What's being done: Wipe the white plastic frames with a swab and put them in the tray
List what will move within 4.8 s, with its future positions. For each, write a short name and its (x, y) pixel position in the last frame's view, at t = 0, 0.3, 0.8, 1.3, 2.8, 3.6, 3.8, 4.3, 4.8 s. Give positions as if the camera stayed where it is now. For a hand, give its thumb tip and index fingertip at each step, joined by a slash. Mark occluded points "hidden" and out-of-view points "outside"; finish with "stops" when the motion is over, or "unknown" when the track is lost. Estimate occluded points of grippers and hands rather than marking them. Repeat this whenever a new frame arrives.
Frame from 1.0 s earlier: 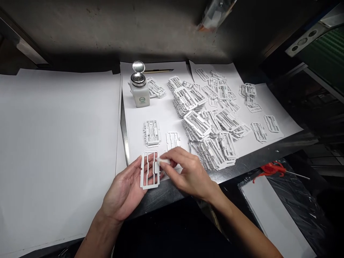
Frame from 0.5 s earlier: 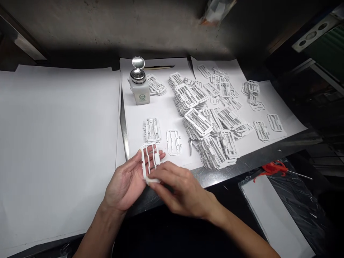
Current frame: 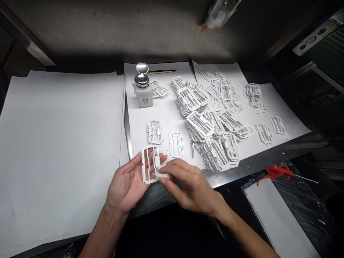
white cotton swab: (162, 175) (151, 167) (162, 145) (160, 139) (162, 180) (183, 174) (189, 175) (183, 176) (170, 188)
bunch of white plastic frames: (151, 165) (152, 169) (153, 168) (154, 179) (145, 166) (147, 153) (147, 150) (148, 142) (140, 156)
white plastic frame: (176, 144) (176, 144) (176, 144) (176, 144) (176, 144) (176, 144) (177, 142) (160, 158) (158, 167)
left hand: (143, 155)/(154, 148) (146, 156)/(156, 148) (149, 159)/(156, 150) (152, 159)/(168, 159) (136, 150)/(154, 150) (181, 140)/(173, 135) (183, 140)/(173, 131) (168, 143)/(159, 136) (159, 153)/(154, 145)
right hand: (165, 181)/(157, 175) (153, 171)/(145, 166) (159, 146)/(158, 144) (166, 140)/(163, 138) (162, 184)/(156, 179) (185, 177)/(181, 170) (191, 178)/(187, 172) (183, 180)/(179, 173) (171, 182)/(169, 182)

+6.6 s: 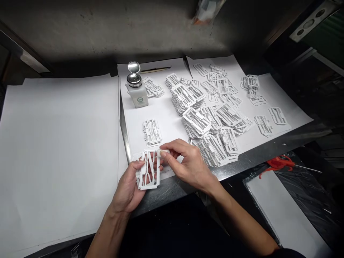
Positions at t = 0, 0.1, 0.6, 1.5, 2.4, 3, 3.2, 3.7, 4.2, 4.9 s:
white cotton swab: (163, 153) (160, 159) (163, 181) (143, 188) (146, 192) (148, 195) (157, 189) (157, 171) (157, 157) (157, 167)
bunch of white plastic frames: (147, 171) (147, 170) (145, 168) (143, 168) (138, 178) (143, 172) (143, 171) (146, 172) (150, 173) (139, 176)
left hand: (146, 160)/(153, 152) (145, 159)/(152, 150) (140, 156)/(151, 152) (138, 157)/(148, 154) (130, 163)/(145, 156) (139, 160)/(149, 154) (138, 159)/(147, 152) (135, 156)/(152, 149) (142, 157)/(156, 154) (131, 161)/(145, 156)
right hand: (164, 154)/(159, 149) (162, 160)/(156, 156) (165, 183)/(160, 181) (146, 189)/(137, 188) unknown

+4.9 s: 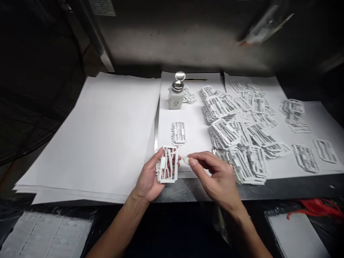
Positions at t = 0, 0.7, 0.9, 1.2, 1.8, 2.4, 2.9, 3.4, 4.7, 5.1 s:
white cotton swab: (188, 161) (189, 156) (186, 149) (187, 147) (195, 177) (199, 147) (196, 173) (197, 170) (190, 172) (194, 167)
bunch of white plastic frames: (168, 164) (159, 149) (160, 151) (158, 153) (162, 155) (161, 160) (158, 158) (159, 156) (160, 153) (167, 160)
white plastic frame: (179, 132) (179, 132) (179, 132) (178, 132) (181, 161) (180, 167) (176, 161) (176, 158) (178, 152) (168, 157)
left hand: (165, 150)/(176, 149) (162, 140)/(166, 137) (165, 144)/(167, 139) (166, 146)/(169, 139) (177, 155)/(175, 147) (178, 162)/(174, 153) (174, 157)/(170, 149) (175, 156)/(171, 147) (174, 152)/(169, 143) (165, 148)/(175, 148)
right hand: (192, 163)/(188, 160) (189, 145)/(190, 150) (185, 138)/(189, 143) (183, 136)/(189, 144) (195, 165)/(193, 172) (197, 148)/(195, 145) (196, 174)/(192, 170) (196, 171)/(192, 168) (187, 170)/(186, 175) (193, 169)/(188, 166)

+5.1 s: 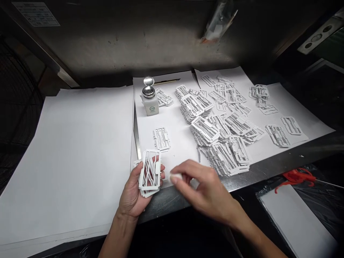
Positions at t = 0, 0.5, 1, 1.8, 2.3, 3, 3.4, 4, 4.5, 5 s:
white cotton swab: (175, 177) (174, 152) (177, 154) (152, 191) (169, 152) (175, 189) (177, 196) (177, 196) (183, 185) (169, 187)
bunch of white plastic frames: (149, 174) (152, 178) (153, 177) (151, 170) (133, 164) (142, 173) stops
white plastic frame: (162, 138) (162, 138) (162, 138) (162, 138) (162, 138) (162, 167) (162, 172) (162, 171) (160, 170) (159, 169)
left hand: (144, 162)/(156, 159) (149, 166)/(160, 162) (147, 166)/(161, 162) (145, 165)/(154, 159) (131, 157)/(141, 147) (153, 169)/(151, 156) (153, 174)/(153, 161) (152, 175)/(150, 162) (152, 174)/(150, 160) (152, 172)/(149, 158)
right hand: (174, 180)/(169, 177) (172, 153)/(167, 152) (178, 153)/(174, 151) (160, 197)/(152, 194) (170, 146)/(172, 149) (171, 175)/(173, 179) (173, 182)/(174, 187) (174, 183)/(175, 188) (183, 174)/(182, 180) (172, 185)/(169, 186)

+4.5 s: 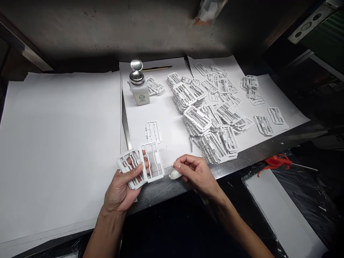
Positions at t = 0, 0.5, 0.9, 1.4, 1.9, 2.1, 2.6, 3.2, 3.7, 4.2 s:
white cotton swab: (175, 174) (161, 177) (164, 181) (153, 185) (155, 144) (167, 143) (159, 168) (162, 161) (159, 174) (157, 174)
bunch of white plastic frames: (132, 168) (131, 167) (130, 165) (136, 162) (144, 168) (142, 164) (140, 163) (143, 164) (142, 162) (141, 159)
white plastic frame: (152, 161) (150, 159) (149, 157) (147, 160) (149, 166) (147, 162) (146, 159) (147, 159) (147, 157) (146, 155)
left hand: (143, 165)/(141, 151) (143, 163)/(139, 149) (145, 161)/(141, 148) (146, 157)/(148, 150) (142, 159)/(147, 149) (138, 156)/(148, 150) (137, 153)/(146, 146) (139, 154)/(145, 147) (139, 152)/(149, 146) (138, 150)/(147, 142)
right hand: (175, 163)/(175, 169) (163, 174)/(161, 175) (162, 175)/(161, 178) (155, 185)/(157, 188) (159, 143)/(155, 141) (169, 141)/(166, 142) (161, 167)/(156, 167) (165, 162)/(159, 161) (159, 172)/(155, 173) (161, 174)/(156, 172)

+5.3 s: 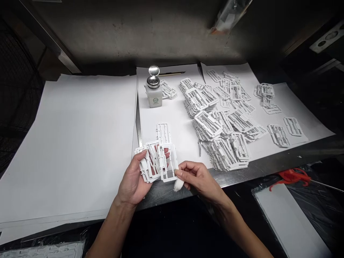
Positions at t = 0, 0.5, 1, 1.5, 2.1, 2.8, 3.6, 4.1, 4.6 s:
white cotton swab: (178, 185) (171, 187) (177, 185) (181, 180) (194, 184) (181, 163) (173, 149) (176, 157) (175, 164)
bunch of white plastic frames: (150, 161) (154, 163) (149, 163) (148, 162) (167, 196) (164, 179) (143, 140) (148, 139) (143, 156)
white plastic frame: (169, 162) (166, 162) (169, 163) (174, 158) (175, 177) (167, 176) hidden hidden hidden
white plastic frame: (163, 133) (163, 133) (163, 133) (163, 133) (163, 133) (163, 133) (163, 133) (165, 137) (163, 150)
left hand: (147, 150)/(158, 144) (142, 147)/(162, 145) (154, 152)/(159, 145) (158, 154)/(158, 149) (171, 179)/(188, 189) (164, 163)/(178, 169) (157, 139)/(154, 132) (164, 141)/(161, 136) (163, 154)/(153, 144)
right hand: (177, 172)/(178, 176) (169, 173)/(170, 177) (176, 174)/(176, 178) (182, 168)/(180, 173) (191, 173)/(189, 177) (192, 169)/(179, 160) (172, 142)/(172, 138) (176, 146)/(173, 142) (173, 167)/(172, 160)

